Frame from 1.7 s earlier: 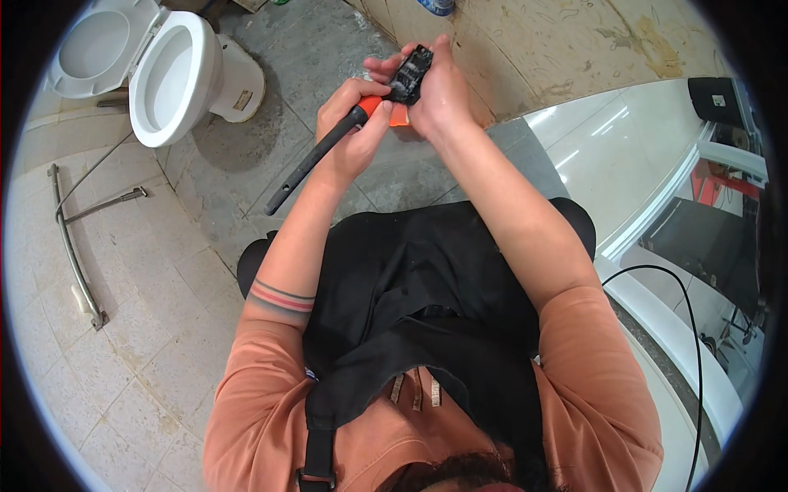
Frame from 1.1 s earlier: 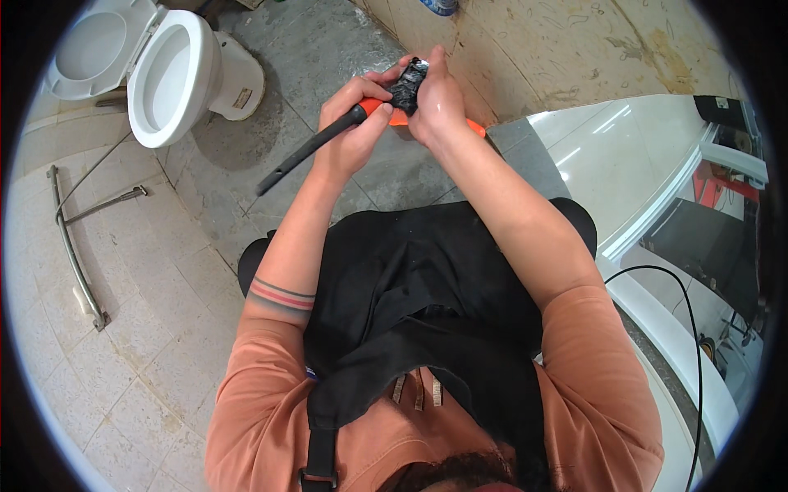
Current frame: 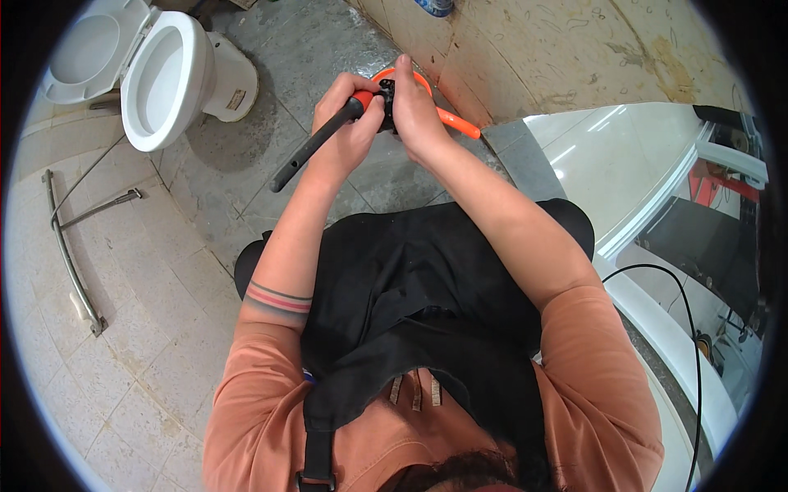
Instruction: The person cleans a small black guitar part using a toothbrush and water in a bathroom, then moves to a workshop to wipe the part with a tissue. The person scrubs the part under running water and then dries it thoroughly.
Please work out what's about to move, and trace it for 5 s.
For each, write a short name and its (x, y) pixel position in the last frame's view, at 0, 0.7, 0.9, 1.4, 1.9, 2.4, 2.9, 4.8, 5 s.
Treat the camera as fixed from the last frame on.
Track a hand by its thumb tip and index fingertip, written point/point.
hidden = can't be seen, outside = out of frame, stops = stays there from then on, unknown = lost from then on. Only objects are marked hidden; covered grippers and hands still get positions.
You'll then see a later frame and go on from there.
black brush with orange collar: (327, 133) (361, 93) (378, 65) (379, 77) (374, 62) (387, 46) (379, 85) (338, 151) (345, 156)
small black guitar part: (387, 105) (389, 90) (376, 70) (380, 76) (406, 76) (436, 77) (432, 89) (397, 108) (401, 105)
left hand: (379, 103)/(373, 97) (386, 88)/(378, 89) (388, 80)/(375, 81) (399, 94)/(397, 90) (409, 81)/(406, 85) (423, 76)/(420, 74) (419, 109)/(414, 96) (385, 116)/(380, 110) (385, 124)/(383, 116)
right hand: (410, 53)/(374, 92) (403, 42)/(368, 65) (401, 35)/(371, 44) (409, 44)/(374, 55) (423, 42)/(385, 54) (446, 39)/(405, 43) (433, 49)/(409, 61) (409, 53)/(386, 91) (416, 50)/(386, 95)

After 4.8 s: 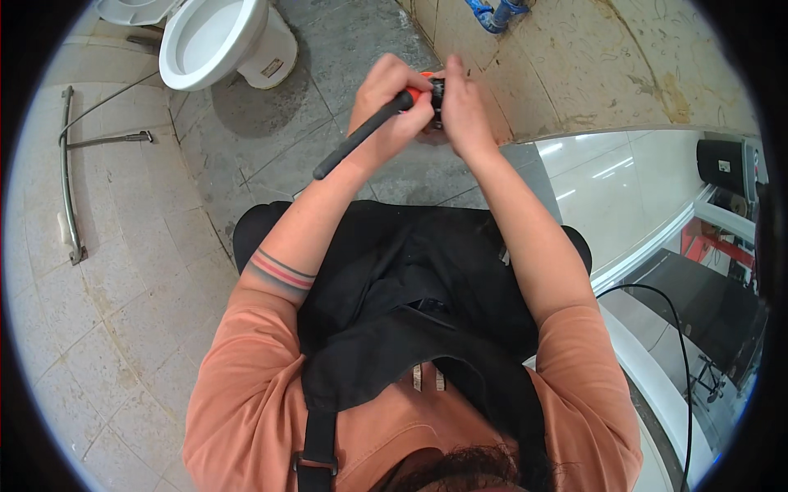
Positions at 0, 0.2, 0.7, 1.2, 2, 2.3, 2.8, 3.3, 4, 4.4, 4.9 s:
black brush with orange collar: (379, 122) (384, 129) (366, 109) (363, 102) (369, 102) (376, 101) (381, 100) (406, 144) (397, 136) (392, 138) (385, 129)
small black guitar part: (437, 101) (442, 99) (435, 101) (439, 93) (442, 94) (442, 94) (443, 91) (458, 88) stops
left hand: (430, 101)/(427, 95) (428, 109)/(428, 101) (421, 102)/(421, 97) (422, 86)/(423, 83) (424, 88)/(420, 72) (427, 96)/(423, 88) (428, 88)/(424, 82) (444, 105)/(443, 99) (436, 105)/(437, 100) (438, 106)/(436, 102) (434, 101)/(430, 99)
right hand: (461, 55)/(429, 85) (467, 54)/(429, 88) (462, 56)/(434, 91) (469, 52)/(443, 93) (468, 48)/(430, 88) (461, 50)/(430, 95) (463, 47)/(433, 91) (491, 54)/(447, 73) (499, 53)/(457, 63) (499, 63)/(463, 62) (495, 70)/(464, 66)

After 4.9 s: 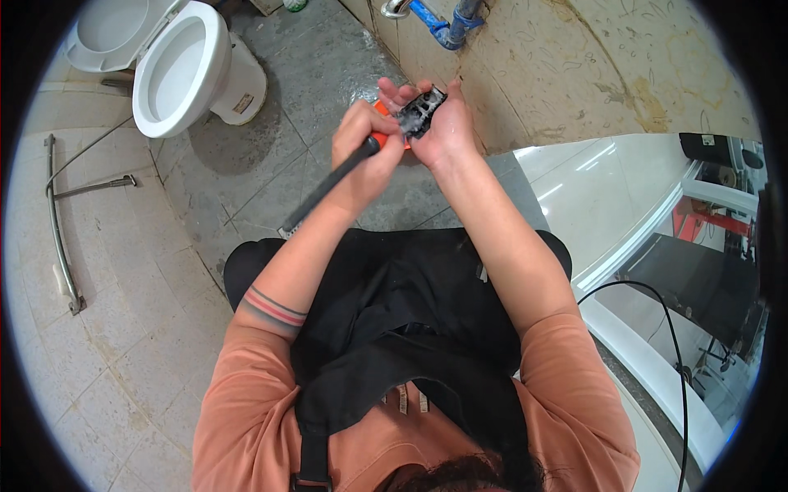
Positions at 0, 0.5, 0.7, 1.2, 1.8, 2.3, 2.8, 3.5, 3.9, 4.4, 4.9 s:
black brush with orange collar: (348, 169) (363, 186) (369, 189) (316, 132) (347, 165) (338, 165) (313, 154) (327, 148) (329, 153) (340, 164) (336, 175)
small black guitar part: (422, 111) (416, 112) (413, 108) (406, 126) (399, 114) (389, 110) (377, 119) (392, 124) (396, 120) (403, 115) (406, 123)
left hand: (395, 132)/(390, 131) (395, 138)/(396, 135) (405, 143)/(405, 139) (378, 110)/(361, 99) (388, 127)/(386, 117) (380, 118)/(375, 111) (365, 106)/(359, 104) (375, 115)/(370, 110) (384, 120)/(378, 115) (381, 125)/(376, 117) (383, 137)/(378, 133)
right hand: (457, 87)/(423, 89) (453, 74)/(412, 94) (449, 73)/(405, 96) (432, 94)/(388, 108) (406, 84)/(369, 90) (397, 80)/(365, 81) (383, 83)/(359, 101) (404, 82)/(380, 132) (412, 74)/(377, 118) (424, 81)/(387, 92) (430, 72)/(394, 85)

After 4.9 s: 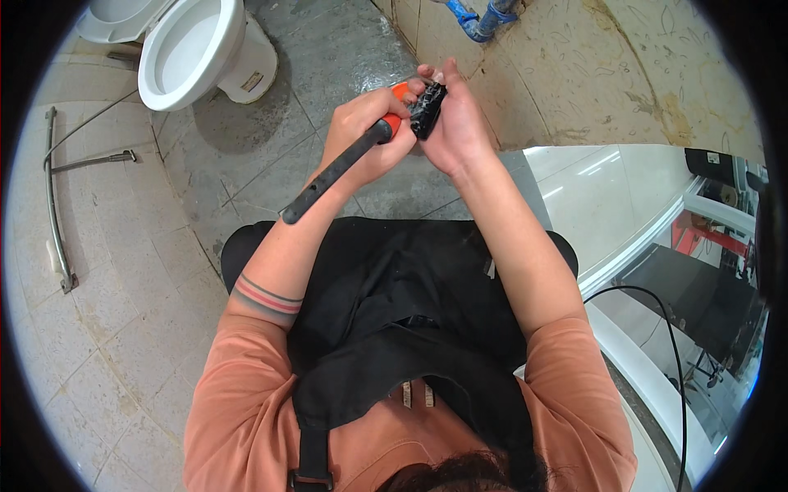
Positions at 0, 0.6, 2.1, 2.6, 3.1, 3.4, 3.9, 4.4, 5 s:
black brush with orange collar: (352, 156) (354, 155) (369, 158) (351, 146) (308, 126) (278, 193) (293, 167) (378, 56) (410, 39)
small black guitar part: (427, 109) (414, 99) (424, 110) (432, 102) (408, 103) (405, 114) (401, 130) (410, 123) hidden
left hand: (404, 121)/(400, 116) (402, 108)/(395, 102) (402, 128)/(400, 120) (395, 120)/(393, 114) (348, 107)/(333, 99) (309, 165)/(296, 158) (319, 138)/(318, 132) outside outside
right hand: (455, 60)/(418, 70) (432, 59)/(402, 77) (450, 80)/(425, 81) (460, 60)/(442, 71) (398, 111)/(398, 105) (406, 117)/(412, 112) (399, 130)/(393, 118) (403, 112)/(398, 116) (396, 68)/(393, 67)

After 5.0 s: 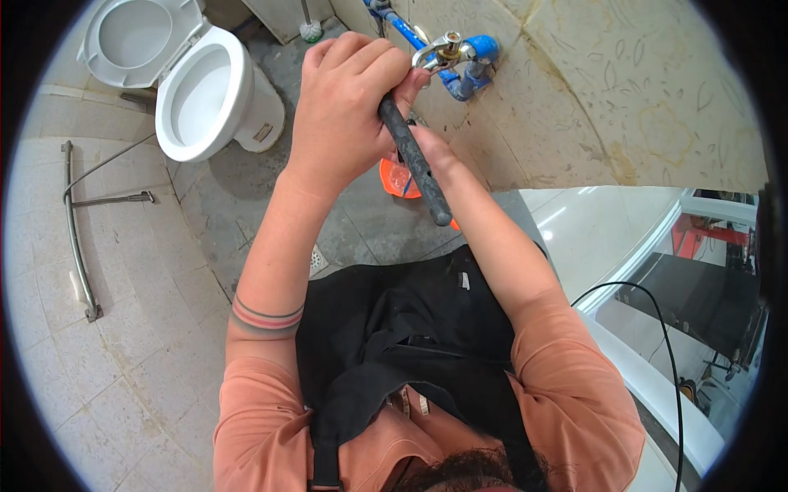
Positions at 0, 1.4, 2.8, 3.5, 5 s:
black brush with orange collar: (398, 129) (394, 143) (354, 146) (341, 149) (353, 157)
left hand: (421, 78)/(401, 72) (415, 117)/(406, 102) (373, 137)/(367, 127) (374, 133)/(360, 122) (383, 146)/(384, 134)
right hand: (392, 127)/(389, 126) (403, 105)/(387, 102) (396, 120)/(375, 121) (390, 122)/(376, 116) (415, 100)/(386, 106)

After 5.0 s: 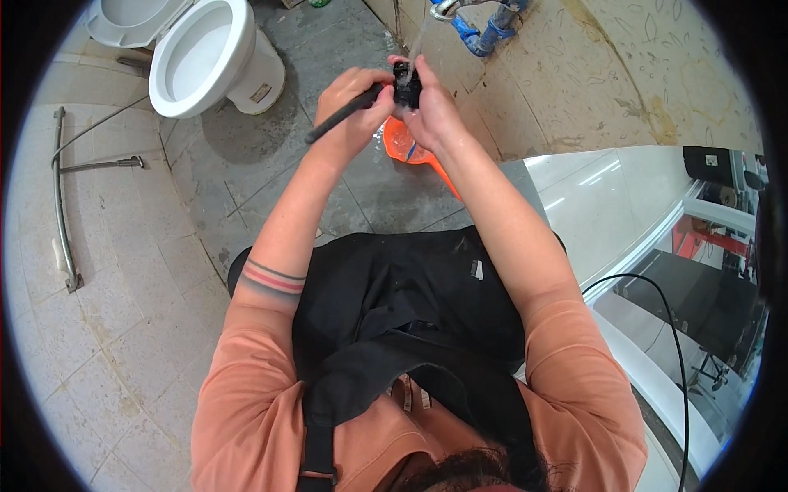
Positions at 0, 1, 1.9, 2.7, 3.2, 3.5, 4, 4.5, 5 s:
black brush with orange collar: (357, 106) (345, 98) (353, 94) (355, 90) (361, 95) (319, 75) (350, 85) (360, 97) (496, 194)
left hand: (392, 95)/(393, 83) (377, 82)/(377, 69) (394, 79)/(393, 78) (395, 69)/(393, 77) (399, 70)/(403, 77) (360, 50)/(364, 58) (392, 66)/(392, 78) (400, 84)/(393, 92) (448, 181)/(465, 145)
right hand: (428, 55)/(396, 59) (416, 65)/(387, 70) (413, 65)/(387, 71) (419, 54)/(383, 65) (423, 51)/(389, 67) (421, 56)/(385, 74) (420, 58)/(387, 79) (424, 61)/(392, 78) (400, 85)/(384, 95)

